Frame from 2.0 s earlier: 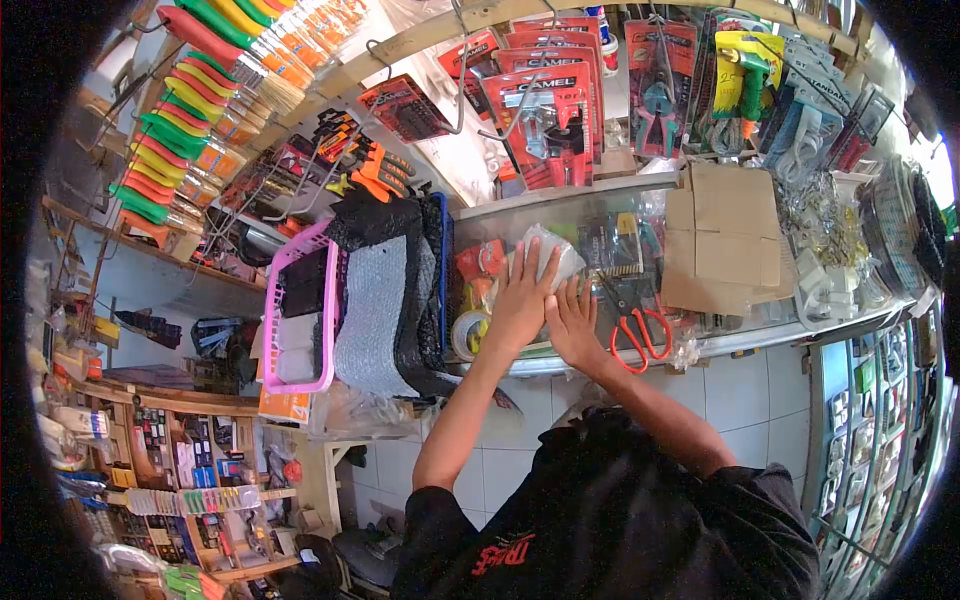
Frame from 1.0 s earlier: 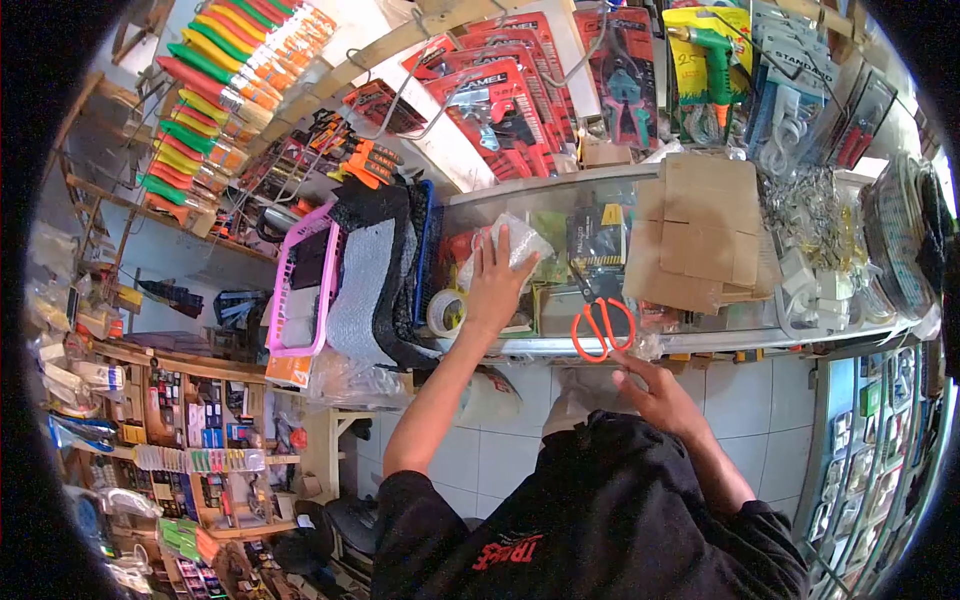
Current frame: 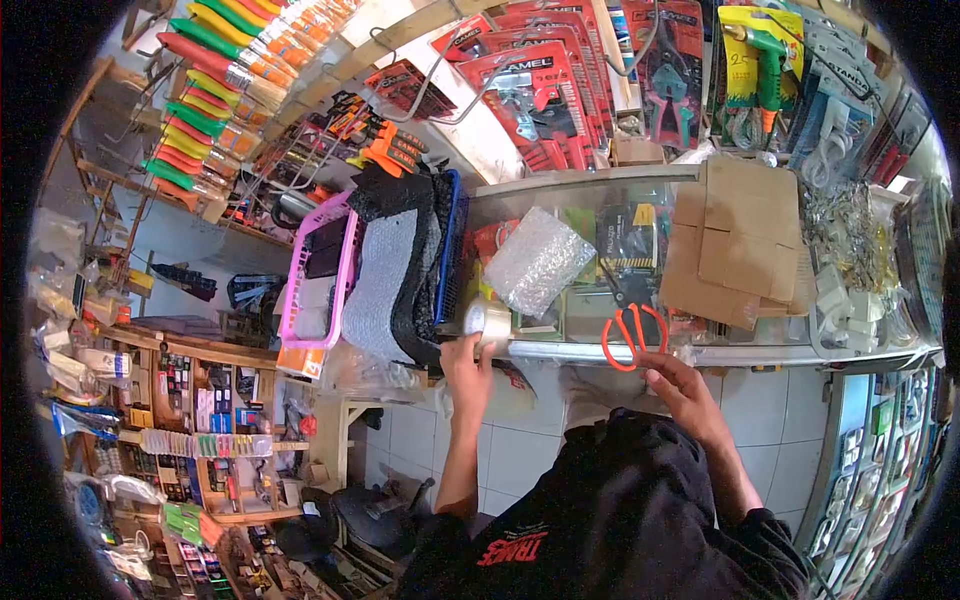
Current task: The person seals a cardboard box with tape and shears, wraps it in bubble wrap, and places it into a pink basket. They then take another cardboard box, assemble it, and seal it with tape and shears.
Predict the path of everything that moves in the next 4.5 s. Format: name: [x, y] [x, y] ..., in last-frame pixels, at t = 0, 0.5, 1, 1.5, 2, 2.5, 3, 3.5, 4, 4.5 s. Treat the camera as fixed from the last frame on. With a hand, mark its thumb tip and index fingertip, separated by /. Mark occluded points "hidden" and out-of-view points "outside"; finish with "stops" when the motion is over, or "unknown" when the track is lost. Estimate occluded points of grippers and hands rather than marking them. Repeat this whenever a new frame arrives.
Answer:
roll of clear tape: [486, 324] [557, 391] [592, 404] [592, 416] [592, 469] [594, 481] [596, 488] [593, 488] [598, 481] [602, 475]
orange-handled shears: [629, 319] [629, 319] [629, 319] [629, 319] [629, 319] [629, 319] [629, 319] [621, 315] [641, 330] [701, 428]
left hand: [492, 347]/[481, 337] [556, 411]/[548, 406] [560, 385]/[561, 369] [572, 384]/[571, 384] [571, 425]/[569, 425] [581, 435]/[582, 429] [580, 443]/[581, 439] [578, 439]/[575, 440] [587, 433]/[584, 433] [594, 428]/[589, 427]
right hand: [652, 373]/[642, 358] [589, 429]/[584, 395] [600, 440]/[602, 424] [599, 453]/[602, 435] [601, 495]/[600, 480] [601, 515]/[599, 497] [640, 402]/[641, 391] [621, 324]/[633, 306] [645, 344]/[649, 325] [698, 474]/[706, 413]

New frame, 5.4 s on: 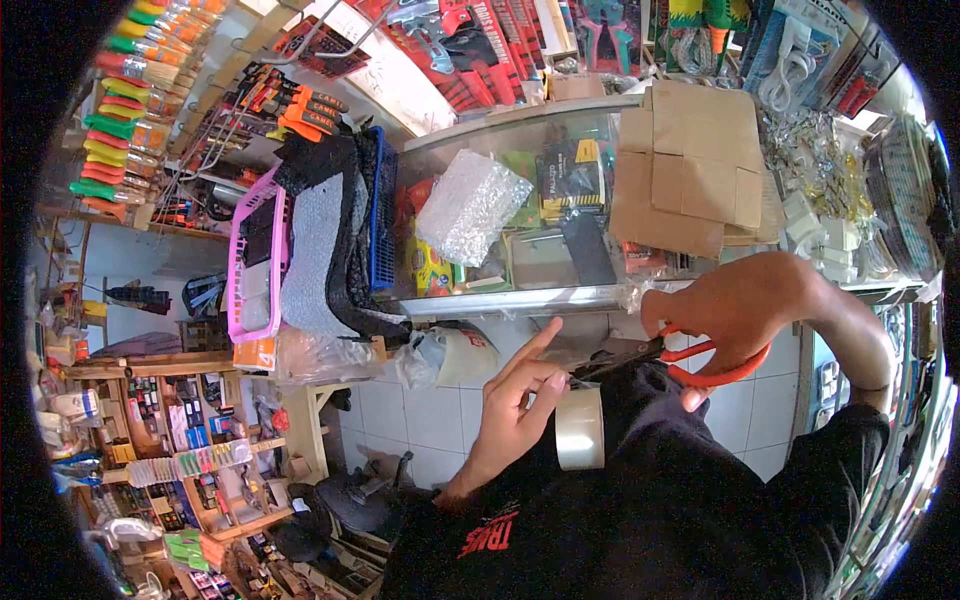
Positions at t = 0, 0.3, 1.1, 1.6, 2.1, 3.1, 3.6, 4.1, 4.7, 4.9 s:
roll of clear tape: [579, 427] [581, 428] [579, 436] [577, 439] [576, 444] [566, 445] [566, 447] [574, 440] [572, 424] [517, 382]
orange-handled shears: [675, 354] [689, 345] [645, 375] [644, 376] [630, 381] [620, 398] [619, 402] [637, 384] [629, 281] [605, 286]
left hand: [561, 378]/[557, 381] [563, 378]/[560, 379] [558, 387]/[555, 385] [557, 390]/[558, 388] [554, 397]/[556, 395] [540, 394]/[545, 391] [530, 389]/[538, 385] [586, 452]/[540, 360] [580, 439]/[522, 337] [535, 392]/[458, 321]
right hand: [686, 416]/[666, 330] [704, 413]/[684, 323] [662, 425]/[627, 354] [657, 413]/[632, 357] [640, 454]/[625, 354] [623, 455]/[618, 373] [620, 431]/[621, 381] [643, 437]/[637, 361] [641, 309]/[635, 262] [607, 305]/[611, 272]

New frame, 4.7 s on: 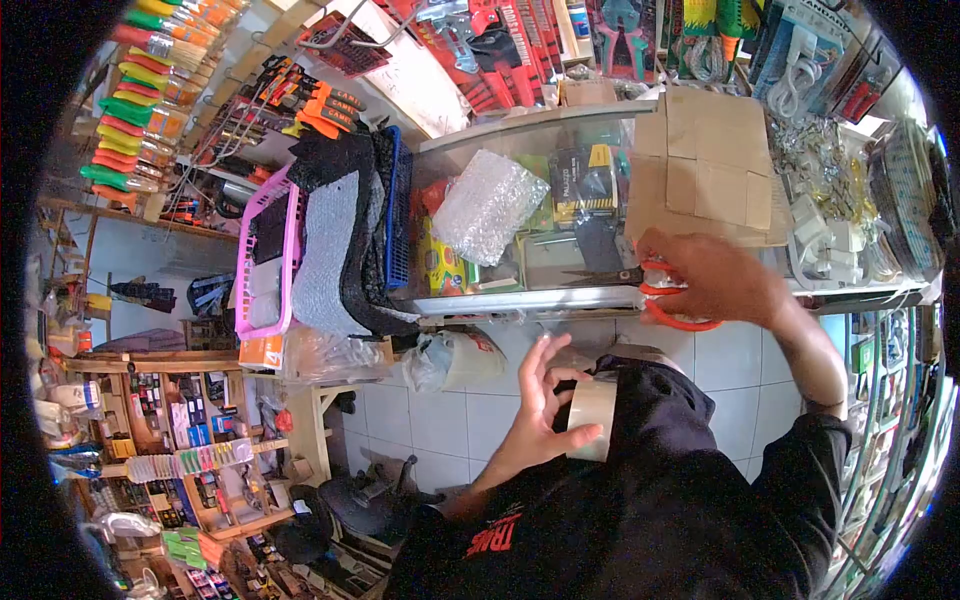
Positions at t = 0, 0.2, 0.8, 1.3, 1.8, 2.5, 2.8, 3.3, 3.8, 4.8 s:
bubble-wrapped box: [489, 207] [489, 207] [489, 207] [489, 207] [489, 207] [489, 207] [489, 207] [489, 199] [492, 220] [532, 242]
roll of clear tape: [591, 420] [537, 379] [445, 297] [433, 292] stops
orange-handled shears: [645, 280] [621, 286] [581, 248] [580, 255] [592, 250] stops
strip of clear tape: hidden hidden hidden hidden [552, 298] [556, 299] [558, 300] [576, 311] [567, 310] [544, 296]
left hand: [599, 435]/[542, 333] [554, 389]/[478, 317] [469, 299]/[410, 241] [462, 327]/[423, 278] [565, 361]/[533, 299] [546, 330]/[539, 289] [511, 253]/[476, 207] [480, 233]/[476, 198] [470, 233]/[466, 212] [509, 253]/[508, 233]
right hand: [658, 306]/[652, 261] [624, 303]/[628, 272] [590, 260]/[588, 242] [569, 274]/[567, 244] [567, 308]/[560, 293] [572, 300]/[580, 296] [580, 300]/[588, 294] [591, 307]/[601, 303] [585, 310]/[596, 302] [539, 303]/[534, 291]

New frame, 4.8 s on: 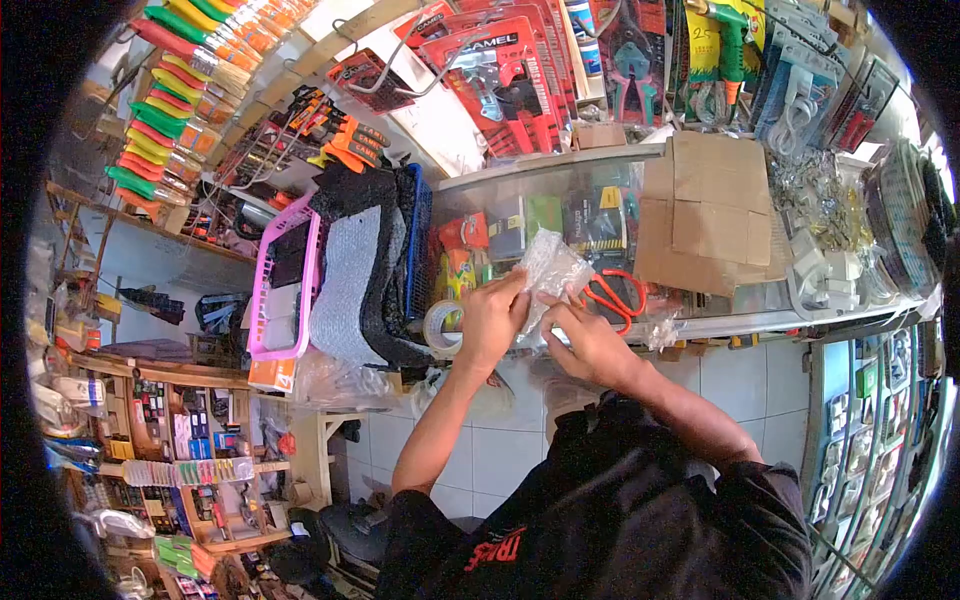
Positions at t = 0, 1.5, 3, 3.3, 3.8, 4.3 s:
bubble-wrapped box: [547, 282] [557, 282] [546, 283] [540, 277] [535, 276] [521, 273]
left hand: [526, 292]/[525, 273] [537, 303]/[536, 283] [544, 324]/[544, 290] [545, 321]/[545, 299] [546, 320]/[528, 301] [547, 317]/[523, 291]
right hand: [553, 339]/[549, 328] [555, 340]/[558, 326] [597, 302]/[610, 294] [613, 297]/[613, 297] [569, 313]/[565, 301] [564, 288]/[560, 285]

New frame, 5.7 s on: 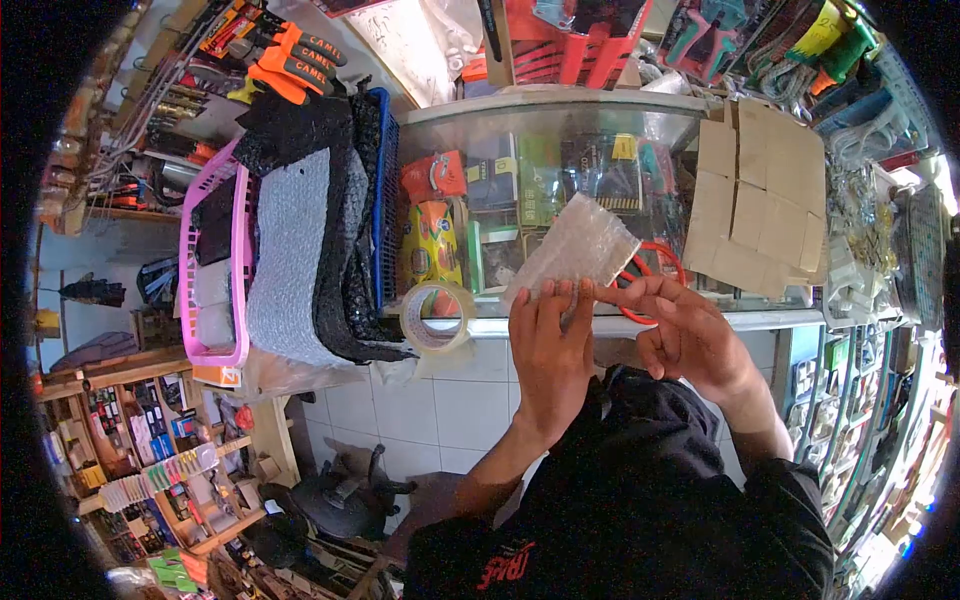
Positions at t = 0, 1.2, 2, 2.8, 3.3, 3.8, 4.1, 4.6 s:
bubble-wrapped box: [573, 262] [591, 271] [588, 311] [465, 420] [285, 439] [165, 344] [178, 273] [232, 256]
left hand: [585, 319]/[587, 280] [578, 339]/[584, 298] [564, 308]/[525, 237] [463, 421]/[455, 378] [296, 422]/[317, 406] [211, 405]/[223, 363] [239, 352]/[213, 340] [239, 351]/[214, 343]
right hand: [661, 294]/[628, 296] [586, 335]/[620, 259] [690, 387]/[684, 352] [486, 459]/[488, 364] [345, 461]/[258, 458] [185, 304]/[152, 313] [188, 241]/[166, 247] [249, 237]/[227, 249]

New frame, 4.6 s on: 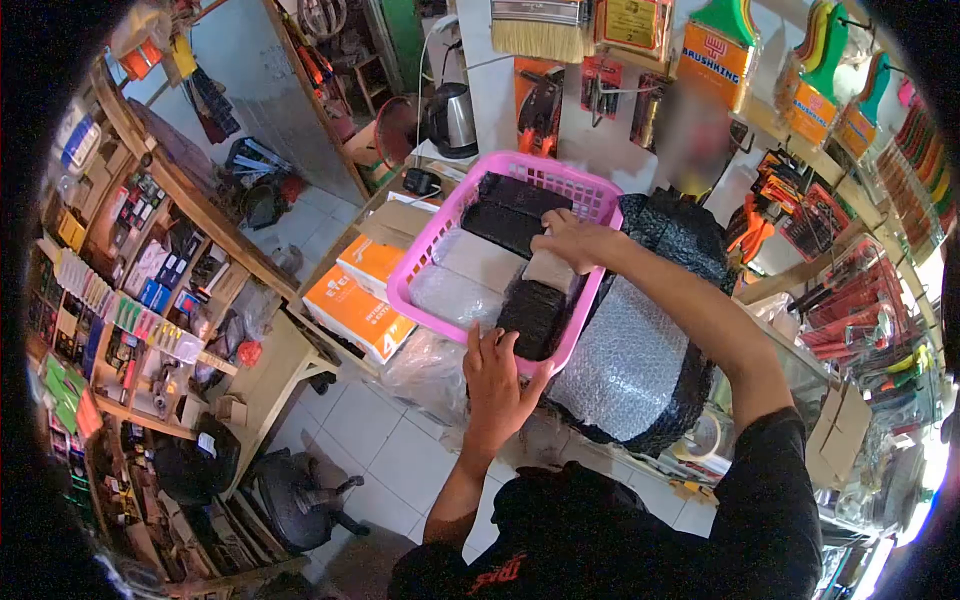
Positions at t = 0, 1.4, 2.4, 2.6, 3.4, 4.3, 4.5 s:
folding brown cardboard box: [843, 435] [843, 435] [843, 435] [843, 435] [845, 442] [845, 512] [843, 513]
left hand: [548, 367]/[512, 333] [568, 389]/[528, 344] [655, 436]/[649, 393] [656, 431]/[652, 391] [781, 506]/[805, 479] [817, 483]/[835, 460] [820, 481]/[842, 459]
right hand: [573, 269]/[532, 252] [644, 276]/[659, 249] [773, 403]/[775, 383] [835, 417]/[842, 409] [860, 465]/[857, 472] [864, 539]/[862, 532] [854, 549]/[852, 542]

